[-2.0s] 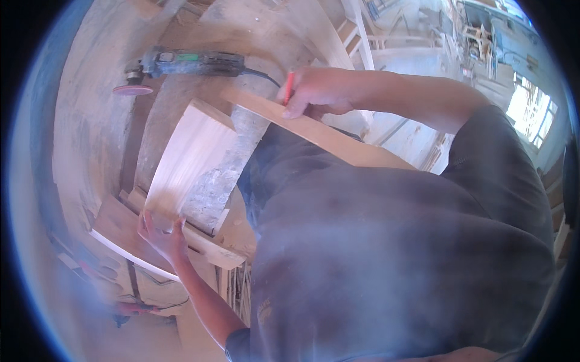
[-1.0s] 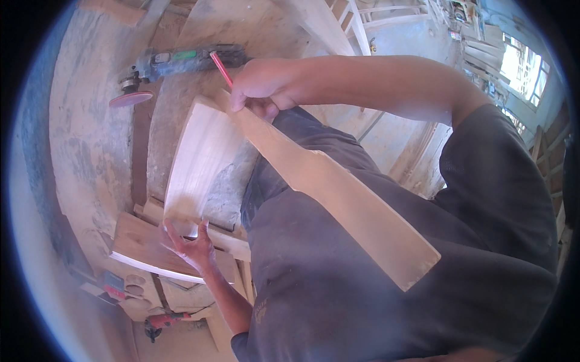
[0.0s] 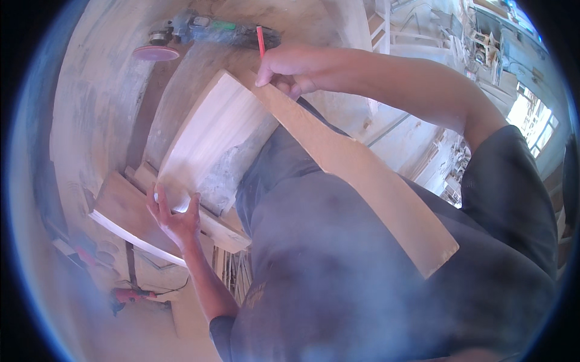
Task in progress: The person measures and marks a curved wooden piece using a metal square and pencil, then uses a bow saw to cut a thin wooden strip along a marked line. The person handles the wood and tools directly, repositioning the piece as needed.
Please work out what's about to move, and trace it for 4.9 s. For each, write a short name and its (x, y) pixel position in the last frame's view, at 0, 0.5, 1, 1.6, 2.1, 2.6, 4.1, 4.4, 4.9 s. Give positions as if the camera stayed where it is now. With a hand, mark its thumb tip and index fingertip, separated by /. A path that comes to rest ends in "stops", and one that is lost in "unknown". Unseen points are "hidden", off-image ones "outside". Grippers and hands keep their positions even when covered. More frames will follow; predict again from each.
red pencil: (261, 43) (258, 39) (303, 36) (285, 67) (266, 102) (242, 101) (245, 93) (246, 92) (234, 103)
long thin wooden template: (344, 157) (337, 132) (401, 113) (327, 82) stops
curved wooden block: (204, 136) (208, 131) (202, 122) (190, 114) (189, 115) (183, 116) (183, 123) stops
left hand: (194, 197)/(161, 182) (190, 195)/(157, 180) (189, 191)/(155, 175) (179, 186)/(146, 174) (177, 182)/(143, 166) (175, 184)/(142, 166) (178, 185)/(145, 168) stops
right hand: (260, 79)/(265, 77) (255, 78)/(261, 72) (312, 20)/(308, 21) outside (270, 88)/(271, 88) (233, 123)/(236, 121) (232, 116)/(234, 115) (233, 119)/(235, 118) (231, 97)/(241, 102)

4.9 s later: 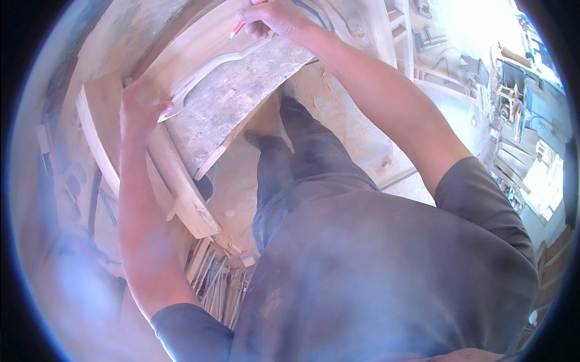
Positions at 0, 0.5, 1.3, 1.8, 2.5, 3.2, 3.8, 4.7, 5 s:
red pencil: (245, 21) (254, 14) (266, 4) (256, 5) (369, 161) (365, 151) (299, 177) (180, 223) (180, 220)
curved wooden block: (195, 50) (199, 52) (199, 50) (194, 50) (168, 72) (117, 220) (118, 219) (117, 220) (117, 228)
left hand: (166, 105)/(144, 77) (169, 104)/(148, 78) (168, 108)/(144, 79) (166, 110)/(143, 82) (152, 137)/(121, 115) (155, 238)/(137, 248) (147, 229)/(133, 244) (143, 224)/(132, 233) (140, 224)/(130, 234)
right hand: (243, 14)/(251, 22) (245, 14)/(251, 21) (240, 22)/(245, 26) (234, 23)/(238, 28) (351, 159)/(349, 162) (350, 154)/(351, 161) (336, 199)/(337, 192) (196, 236)/(197, 231) (195, 233)/(196, 226)

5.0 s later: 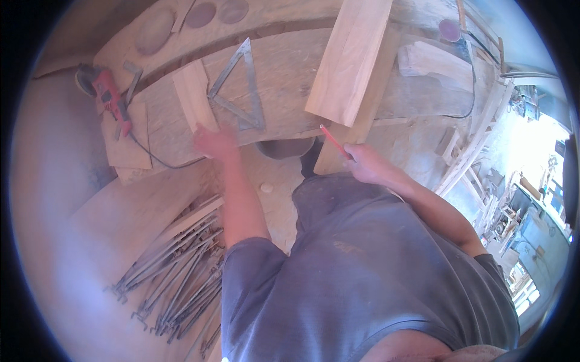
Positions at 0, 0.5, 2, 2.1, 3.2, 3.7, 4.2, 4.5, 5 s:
red pencil: (334, 143) (339, 148) (428, 225) (429, 221) (461, 190) hidden hidden hidden hidden
triangular metal square: (239, 89) (239, 88) (357, 117) (357, 117) hidden hidden hidden hidden hidden
wooden bow saw: hidden hidden (523, 76) (523, 76) (502, 50) (533, 69) (557, 135) (556, 156) (555, 145)
left hand: (225, 123)/(199, 124) (238, 110)/(212, 110) (407, 45)/(400, 36) (418, 49)/(410, 39) (466, 42)/(462, 35) (510, 41)/(506, 39) (548, 111)/(549, 111) (542, 116)/(545, 115) (498, 70)/(492, 65)
right hand: (347, 164)/(349, 159) (351, 169)/(353, 163) (415, 198)/(415, 192) (419, 200)/(418, 194) (464, 201)/(460, 199) (515, 129)/(511, 127) (547, 154)/(544, 144) (546, 172)/(546, 164) (547, 160)/(545, 155)

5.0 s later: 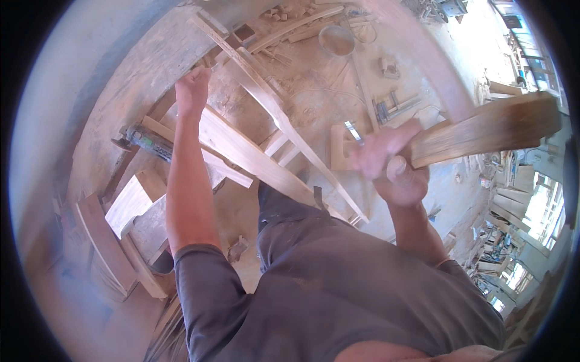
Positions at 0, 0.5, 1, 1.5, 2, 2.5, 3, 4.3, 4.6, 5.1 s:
wooden bow saw: (426, 59) (306, 31) (299, 38) (287, 46) (281, 29) (300, 49) (289, 40) outside outside outside
left hand: (206, 72)/(206, 70) (212, 61)/(215, 68) (211, 61)/(215, 67) (208, 59)/(210, 64) (207, 64)/(209, 65) (202, 91)/(200, 91) (202, 92)/(201, 94) (187, 105)/(190, 113) (173, 81)/(165, 92) (255, 61)/(253, 65)
right hand: (398, 164)/(392, 144) (358, 135)/(354, 146) (353, 152)/(351, 158) (331, 164)/(329, 161) (315, 123)/(324, 138) (339, 150)/(343, 163) (324, 132)/(332, 147) (274, 68)/(282, 79) (252, 28)/(263, 41) (292, 50)/(302, 72)

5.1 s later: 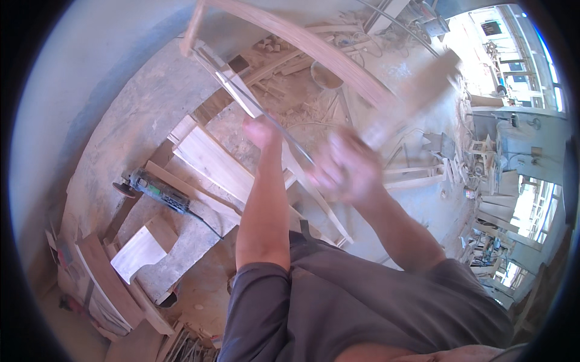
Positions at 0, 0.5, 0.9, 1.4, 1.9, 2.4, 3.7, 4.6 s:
wooden bow saw: (304, 43) (299, 38) (276, 26) (275, 34) (270, 28) (290, 36) (268, 34) (270, 36)
left hand: (266, 110)/(263, 114) (263, 115)/(261, 116) (271, 114)/(268, 114) (272, 118)/(267, 119) (274, 114)/(268, 114) (274, 119)/(269, 119) (281, 120)/(275, 118) (282, 123)/(276, 121)
right hand: (337, 137)/(345, 159) (317, 124)/(327, 145) (294, 97)/(301, 116) (305, 116)/(315, 133) (309, 104)/(319, 124) (324, 115)/(335, 137) (299, 98)/(308, 114) (311, 89)/(324, 112)

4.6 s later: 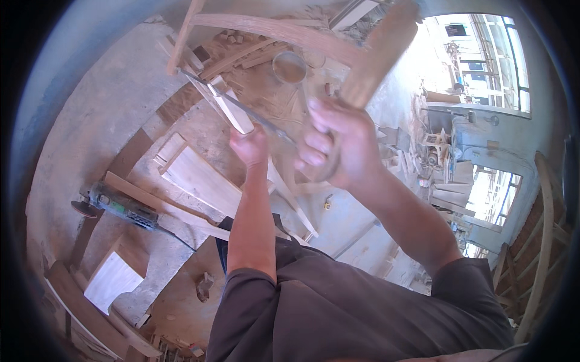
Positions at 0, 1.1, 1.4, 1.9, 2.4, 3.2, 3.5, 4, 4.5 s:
wooden bow saw: (281, 33) (308, 44) (290, 41) (301, 44) (373, 61) (362, 144) (374, 141) (385, 138) (390, 119)
right hand: (323, 102)/(334, 128) (365, 119)/(380, 146) (351, 98)/(365, 128) (328, 93)/(341, 111) (467, 162)/(466, 182) (386, 79)/(394, 123) (418, 55)/(414, 103) (407, 158)/(411, 174) (402, 166)/(404, 176)

